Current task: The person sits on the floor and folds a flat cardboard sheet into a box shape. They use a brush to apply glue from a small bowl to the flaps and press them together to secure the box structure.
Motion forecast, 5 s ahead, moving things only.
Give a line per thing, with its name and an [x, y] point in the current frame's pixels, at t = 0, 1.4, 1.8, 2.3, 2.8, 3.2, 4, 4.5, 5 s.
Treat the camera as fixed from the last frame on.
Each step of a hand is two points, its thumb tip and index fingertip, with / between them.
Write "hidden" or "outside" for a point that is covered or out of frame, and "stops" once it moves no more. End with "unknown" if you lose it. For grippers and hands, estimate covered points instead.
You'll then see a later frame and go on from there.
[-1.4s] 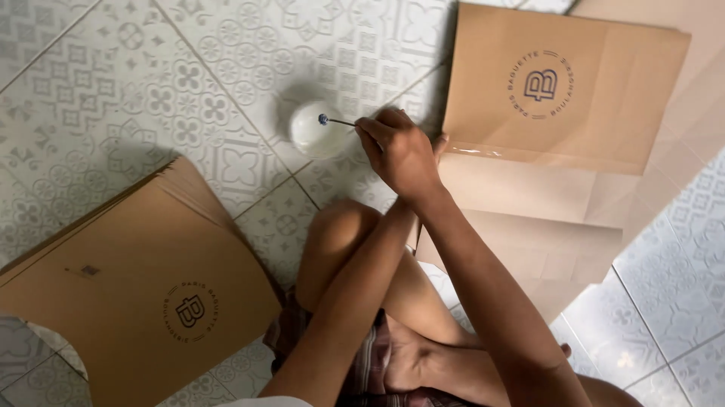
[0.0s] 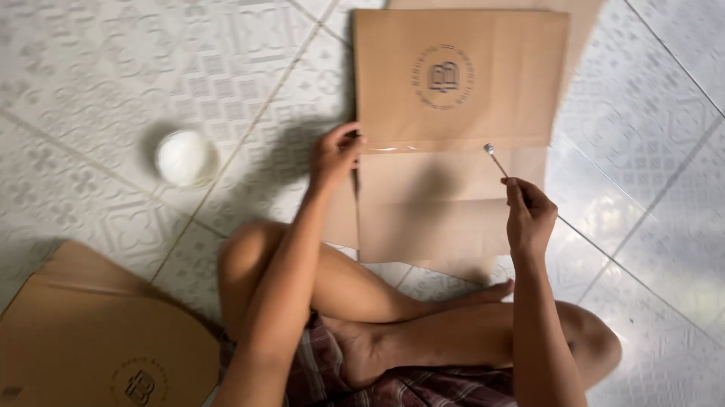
small blue-tipped glue brush: [498, 165] [532, 151] [485, 157] [483, 156] [488, 154] [467, 162] [430, 176] [423, 183] [447, 173]
brown cardboard sheet with logo: [451, 138] [465, 133] [471, 136] [475, 136] [476, 137] [480, 144] [486, 142] stops
left hand: [365, 138]/[359, 126] [370, 134]/[361, 121] [378, 136]/[370, 125] [384, 141]/[375, 130] [385, 145]/[375, 135] [391, 152]/[382, 143] [401, 161]/[388, 150] [399, 154]/[392, 155] [399, 152]/[393, 155]
right hand: [512, 183]/[504, 181] [541, 169]/[534, 166] [497, 176]/[490, 176] [489, 175]/[484, 176] [497, 174]/[491, 175] [475, 180]/[471, 184] [443, 194]/[438, 197] [437, 199]/[434, 201] [459, 193]/[456, 192]

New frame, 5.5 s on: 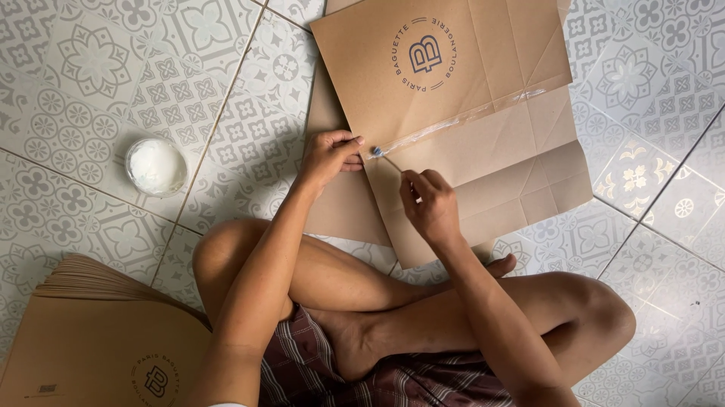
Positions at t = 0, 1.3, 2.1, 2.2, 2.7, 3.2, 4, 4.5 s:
small blue-tipped glue brush: [390, 162] [385, 168] [427, 146] [462, 136] [491, 126] [493, 126] [539, 126] [533, 127]
brown cardboard sheet with logo: [459, 114] [460, 113] [457, 113] [457, 113] [448, 115] [434, 116] [424, 116] [423, 116]
left hand: [363, 138]/[361, 143] [363, 139]/[362, 143] [358, 136]/[357, 139] [358, 135]/[357, 137] [346, 129]/[344, 125] [328, 122]/[325, 114] [314, 118]/[311, 108] [313, 118]/[310, 107]
right hand: [408, 178]/[405, 178] [402, 185]/[399, 185] [438, 164]/[437, 163] [473, 154]/[469, 154] [500, 146]/[496, 145] [506, 146]/[502, 144] [546, 149]/[543, 146] [545, 146]/[541, 146]

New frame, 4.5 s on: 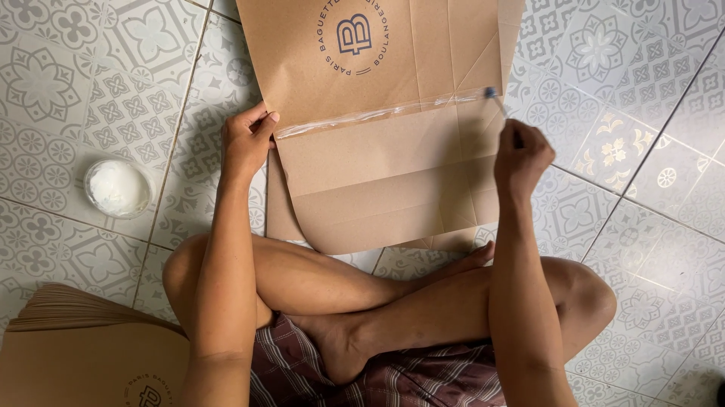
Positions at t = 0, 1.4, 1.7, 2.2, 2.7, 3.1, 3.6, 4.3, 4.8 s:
small blue-tipped glue brush: [498, 105] [460, 109] [475, 104] [423, 115] [444, 109] [430, 112] [458, 101] [405, 121] [362, 143]
brown cardboard sheet with logo: [387, 104] [388, 102] [392, 100] [400, 101] [401, 100] [405, 100] [413, 95] [418, 95] [420, 94]
left hand: [273, 117]/[269, 106] [278, 116]/[272, 103] [282, 116]/[277, 102] [292, 119]/[287, 105] [291, 120]/[287, 106] [297, 120]/[292, 108] [306, 121]/[301, 109] [314, 125]/[309, 113] [320, 126]/[315, 116]
right hand: [512, 124]/[509, 125] [474, 128]/[470, 129] [485, 121]/[481, 122] [436, 134]/[432, 137] [460, 127]/[456, 131] [444, 131]/[438, 133] [469, 120]/[464, 124] [419, 140]/[412, 139] [377, 160]/[371, 165]

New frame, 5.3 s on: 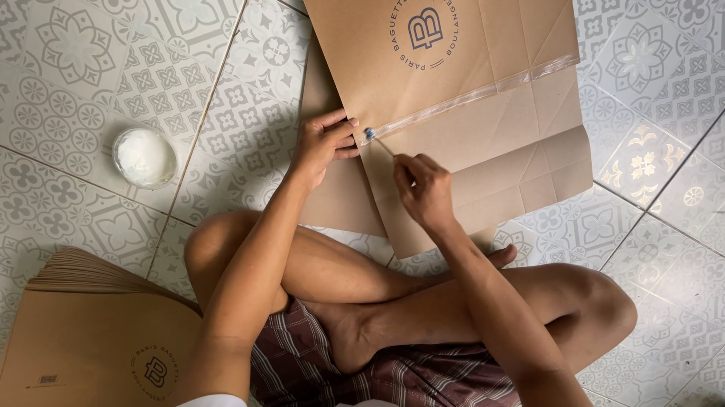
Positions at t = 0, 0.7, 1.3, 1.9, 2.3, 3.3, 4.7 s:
small blue-tipped glue brush: [382, 145] [439, 120] [509, 105] [544, 104] [525, 112] [192, 151] [171, 160]
brown cardboard sheet with logo: [462, 95] [457, 93] [430, 96] [418, 96] [417, 98] [406, 79] [422, 88]
left hand: [358, 119]/[354, 109] [352, 115]/[345, 101] [320, 100]/[312, 85] [304, 94]/[295, 79] [303, 96]/[294, 81] [305, 129]/[290, 86] [300, 170]/[317, 145]
right hand: [398, 165]/[394, 164] [453, 140]/[447, 142] [524, 123]/[516, 125] [553, 128]/[546, 129] [539, 131]/[534, 132] [205, 160]/[202, 155] [523, 192]/[515, 161]

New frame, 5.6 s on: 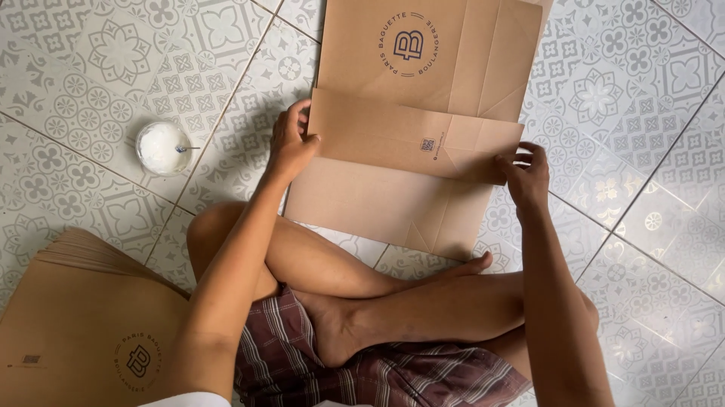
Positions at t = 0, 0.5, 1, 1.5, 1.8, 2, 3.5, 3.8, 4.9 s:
left hand: [317, 139]/[308, 104] [328, 104]/[316, 83] [320, 97]/[314, 78] [321, 99]/[312, 79] [320, 98]/[314, 85] [321, 98]/[315, 86] [324, 92]/[320, 88] [322, 93]/[318, 89] [319, 96]/[317, 76]
right hand: [495, 159]/[518, 146] [495, 135]/[522, 123] [503, 130]/[515, 121] [507, 131]/[519, 117] [505, 129]/[514, 124] [508, 129]/[515, 125] [397, 144]/[414, 117] [394, 146]/[405, 118] [504, 126]/[522, 106]

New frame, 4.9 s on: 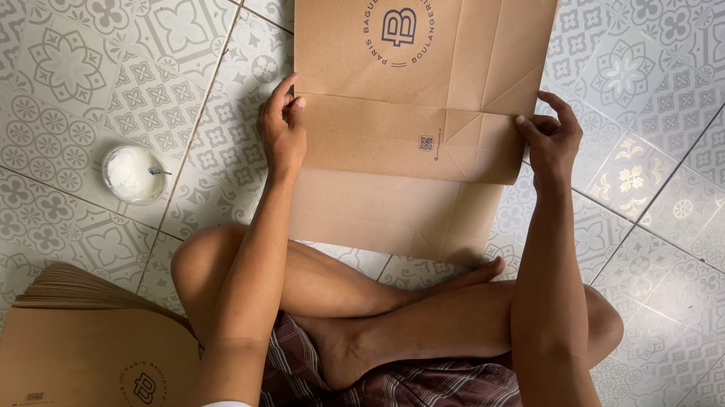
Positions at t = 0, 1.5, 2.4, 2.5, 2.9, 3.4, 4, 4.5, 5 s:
left hand: [300, 99]/[295, 76] [447, 157]/[455, 120] [376, 161]/[392, 124] [365, 145]/[379, 111] [309, 114]/[295, 85] [304, 99]/[297, 91] stops
right hand: [516, 119]/[538, 95] [521, 118]/[539, 96] [412, 146]/[436, 109] [412, 145]/[436, 110] [414, 143]/[436, 111] [414, 142]/[436, 110] [300, 129]/[312, 93] [291, 133]/[306, 92] [366, 139]/[379, 98]

